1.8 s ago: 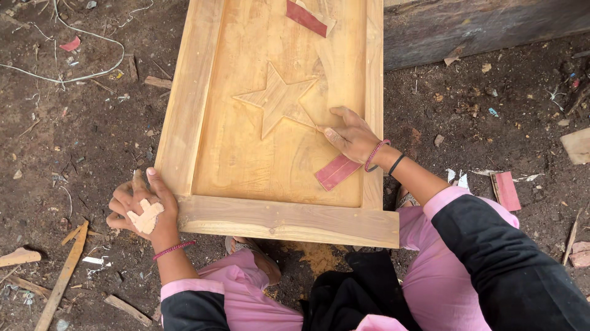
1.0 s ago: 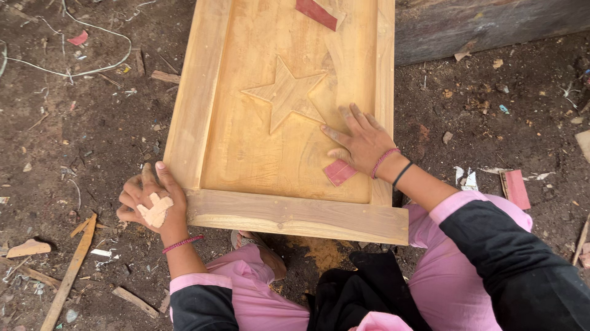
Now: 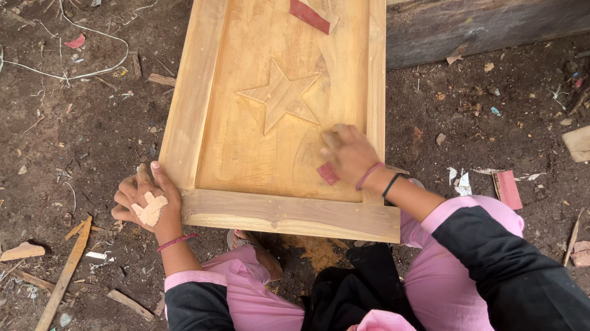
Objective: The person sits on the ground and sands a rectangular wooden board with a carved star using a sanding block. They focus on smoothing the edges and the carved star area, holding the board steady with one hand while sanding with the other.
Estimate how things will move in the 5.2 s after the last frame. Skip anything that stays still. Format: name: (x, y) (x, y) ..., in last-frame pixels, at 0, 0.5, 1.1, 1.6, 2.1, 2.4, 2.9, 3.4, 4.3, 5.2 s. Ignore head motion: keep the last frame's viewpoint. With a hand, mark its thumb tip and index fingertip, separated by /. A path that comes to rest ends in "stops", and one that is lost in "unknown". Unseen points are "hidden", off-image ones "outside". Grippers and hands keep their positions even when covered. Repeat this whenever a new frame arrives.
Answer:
pinkish-red sandpaper strip: (329, 173) (329, 173) (329, 173) (329, 173) (329, 173) (329, 173) (329, 173) (329, 173) (345, 164) (365, 132)
left hand: (156, 166)/(144, 168) (156, 167)/(144, 167) (250, 161)/(223, 128) (235, 140)/(273, 120) (343, 144)/(313, 110) (266, 139)/(298, 119) (275, 119)/(264, 99) (312, 153)/(311, 166) outside outside
right hand: (324, 153)/(327, 133) (319, 124)/(321, 120) (339, 115)/(338, 97) (289, 175)/(274, 152) (406, 118)/(359, 96) (317, 179)/(307, 132) (539, 163)/(471, 86) (389, 107)/(399, 75) (338, 159)/(330, 154) (373, 128)/(365, 122)

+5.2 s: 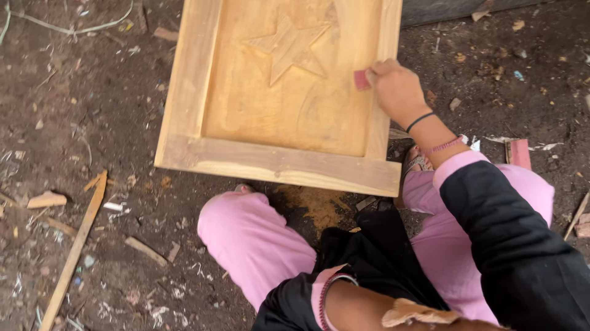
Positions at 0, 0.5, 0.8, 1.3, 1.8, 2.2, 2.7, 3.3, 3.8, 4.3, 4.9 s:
pinkish-red sandpaper strip: (364, 79) (366, 113) (366, 79) (372, 134) (374, 130) (377, 126) (358, 28) (361, 43) (353, 75) outside (354, 67)
left hand: outside outside outside outside outside (284, 140)/(289, 128) (267, 124)/(269, 115) (269, 121)/(271, 113) (272, 118)/(274, 112) (276, 116)/(278, 108) (279, 118)/(279, 109)
right hand: (377, 85)/(370, 79) (384, 127)/(373, 110) (379, 89)/(371, 77) (380, 153)/(373, 132) unknown

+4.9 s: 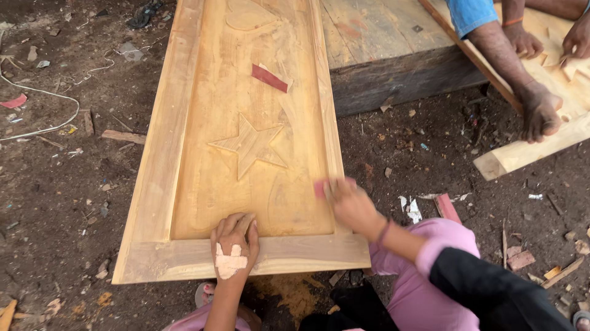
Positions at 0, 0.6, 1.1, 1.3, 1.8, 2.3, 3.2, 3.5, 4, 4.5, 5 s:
pinkish-red sandpaper strip: (326, 188) (331, 227) (325, 179) (336, 231) (331, 192) (324, 223) (331, 206) (332, 189) (337, 210) (329, 173) (333, 202)
left hand: (253, 224)/(252, 216) (261, 226)/(250, 208) (269, 226)/(253, 206) (270, 226)/(254, 208) (270, 224)/(252, 208) (270, 223)/(252, 208) (307, 233)/(294, 213) (310, 240)/(298, 221) (312, 238)/(298, 217) stops
right hand: (338, 201)/(329, 182) (338, 245)/(330, 224) (328, 185)/(327, 178) (337, 247)/(333, 228) (342, 209)/(328, 194) (327, 224)/(333, 218) (331, 213)/(342, 202) (329, 190)/(341, 181) (332, 213)/(349, 195) (324, 176)/(342, 162) (327, 206)/(343, 188)

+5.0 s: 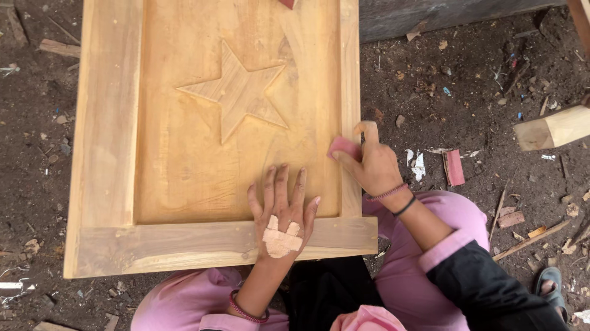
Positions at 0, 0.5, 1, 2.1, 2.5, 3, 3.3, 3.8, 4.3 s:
pinkish-red sandpaper strip: (345, 148) (347, 122) (375, 176) (386, 227) (363, 241) (372, 230) (373, 230) (369, 233) (360, 256)
left hand: (316, 199)/(300, 169) (316, 198)/(299, 168) (314, 197)/(294, 170) (210, 192)/(187, 176) (225, 212)/(207, 195) (275, 229)/(256, 209) (303, 229)/(291, 209) stops
right hand: (336, 153)/(361, 131) (338, 133)/(360, 114) (377, 188)/(371, 175) (387, 230)/(383, 212) (371, 259)/(363, 248) (369, 252)/(363, 244) (376, 248)/(367, 242) (377, 249)/(366, 241) (371, 260)/(361, 254)

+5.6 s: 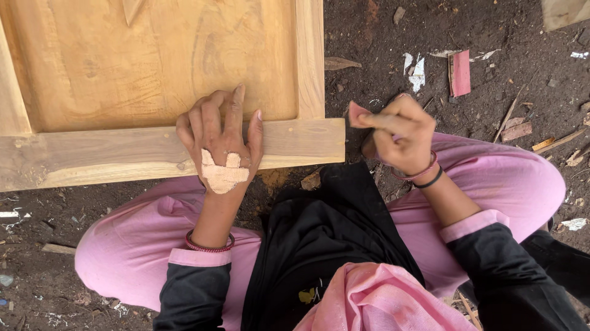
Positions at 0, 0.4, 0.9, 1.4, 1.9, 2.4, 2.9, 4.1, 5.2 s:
pinkish-red sandpaper strip: (360, 115) (344, 110) (299, 112) (299, 113) (302, 162) (354, 83) outside (68, 32) (180, 103)
left hand: (257, 113)/(238, 87) (256, 113)/(236, 87) (254, 114)/(235, 88) (252, 112)/(235, 88) (249, 109)/(234, 85) (143, 92)/(118, 61) outside outside outside
right hand: (379, 125)/(364, 117) (362, 107)/(353, 102) (325, 103)/(302, 102) (322, 117)/(303, 115) (331, 153)/(305, 150) (353, 76)/(352, 64) outside (115, 38)/(60, 36) (212, 106)/(170, 108)

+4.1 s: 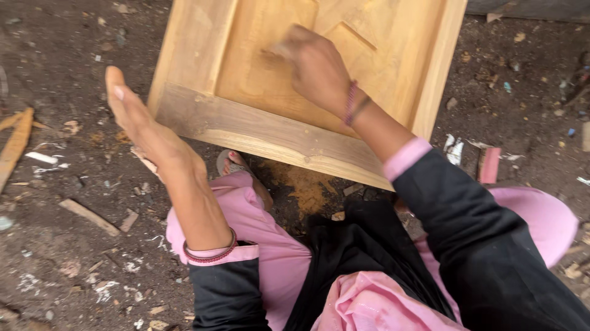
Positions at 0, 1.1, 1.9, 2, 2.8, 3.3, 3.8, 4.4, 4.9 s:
pinkish-red sandpaper strip: (275, 53) (323, 125) (368, 134) (368, 131) (381, 106) (367, 116) (363, 133) (428, 149) (419, 154)
left hand: (116, 88)/(109, 68) (116, 70)/(106, 54) (127, 73)/(116, 56) (129, 71)/(119, 55) (134, 67)/(107, 56) (135, 72)/(112, 57) (135, 71)/(108, 56) (196, 51)/(142, 44) (372, 115)/(365, 85)
right hand: (300, 68)/(269, 54) (344, 135)/(315, 126) (368, 135)/(364, 130) (362, 138)/(365, 128) (381, 99)/(370, 92) (371, 111)/(367, 109) (356, 129)/(365, 130) (422, 145)/(417, 144) (417, 149)/(415, 142)

